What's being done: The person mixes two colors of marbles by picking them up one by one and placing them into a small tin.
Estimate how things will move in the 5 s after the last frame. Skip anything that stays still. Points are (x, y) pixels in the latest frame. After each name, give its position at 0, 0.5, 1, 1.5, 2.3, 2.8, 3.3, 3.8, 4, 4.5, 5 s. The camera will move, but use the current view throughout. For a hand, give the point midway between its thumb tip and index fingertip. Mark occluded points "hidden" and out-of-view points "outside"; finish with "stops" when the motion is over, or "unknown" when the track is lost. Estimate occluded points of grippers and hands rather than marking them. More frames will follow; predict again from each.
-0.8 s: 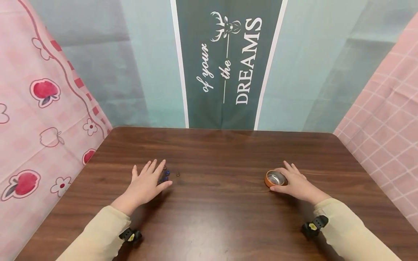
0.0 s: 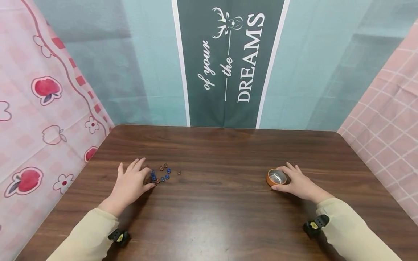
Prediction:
brown glass marble: (148, 183) (148, 183) (148, 183) (149, 184) (150, 178) (151, 174) (154, 170) (157, 167) (159, 168) (163, 167) (167, 164)

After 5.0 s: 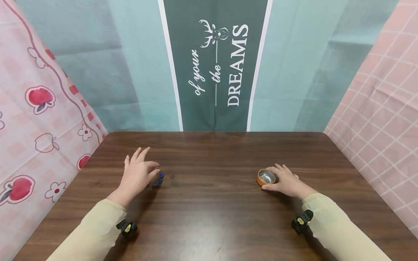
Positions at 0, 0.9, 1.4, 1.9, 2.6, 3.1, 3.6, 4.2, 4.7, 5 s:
brown glass marble: (159, 167) (166, 169) (168, 168) (170, 168) (174, 168) (177, 167) (180, 167) (186, 167) (190, 167) (192, 168)
left hand: (162, 170) (168, 172) (170, 172) (173, 171) (177, 171) (180, 171) (183, 170) (189, 170) unknown

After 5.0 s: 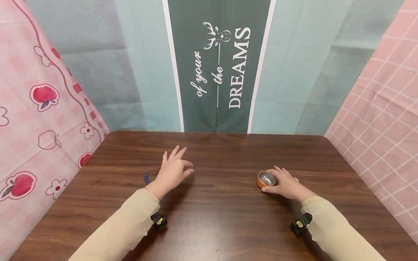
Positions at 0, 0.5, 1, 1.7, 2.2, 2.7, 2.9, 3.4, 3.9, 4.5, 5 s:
brown glass marble: (193, 168) (198, 168) (203, 168) (209, 167) (214, 167) (221, 168) (223, 169) (229, 169) (236, 170) (250, 176) (262, 177)
left hand: (196, 171) (202, 171) (207, 171) (214, 170) (219, 170) (225, 172) (227, 173) unknown

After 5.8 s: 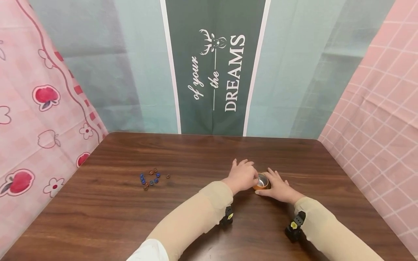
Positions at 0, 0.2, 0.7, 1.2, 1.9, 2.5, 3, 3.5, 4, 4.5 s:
left hand: (264, 182) (264, 182) (249, 174) (218, 171) (173, 166) (152, 176) (147, 187) (146, 190) (146, 190) (147, 187)

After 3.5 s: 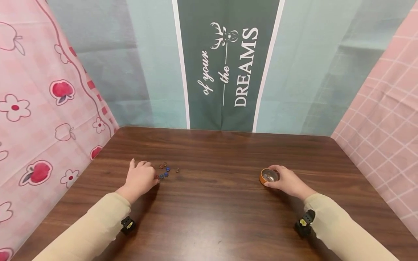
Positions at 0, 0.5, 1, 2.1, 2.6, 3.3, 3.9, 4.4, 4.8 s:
brown glass marble: hidden hidden (158, 176) (169, 161) (176, 161) (183, 162) (189, 162) (193, 162) (192, 163)
left hand: (157, 184) (157, 185) (157, 181) (172, 165) (178, 165) (186, 165) (192, 165) (195, 166) (195, 167)

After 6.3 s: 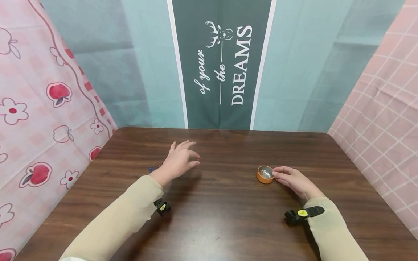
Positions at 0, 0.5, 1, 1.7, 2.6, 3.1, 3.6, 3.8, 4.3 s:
brown glass marble: (199, 160) (205, 160) (211, 161) (219, 158) (230, 161) (238, 162) (243, 163) (245, 165) (254, 167)
left hand: (203, 163) (208, 163) (214, 163) (223, 161) (235, 165) (242, 165) (248, 167) (250, 168) (260, 170)

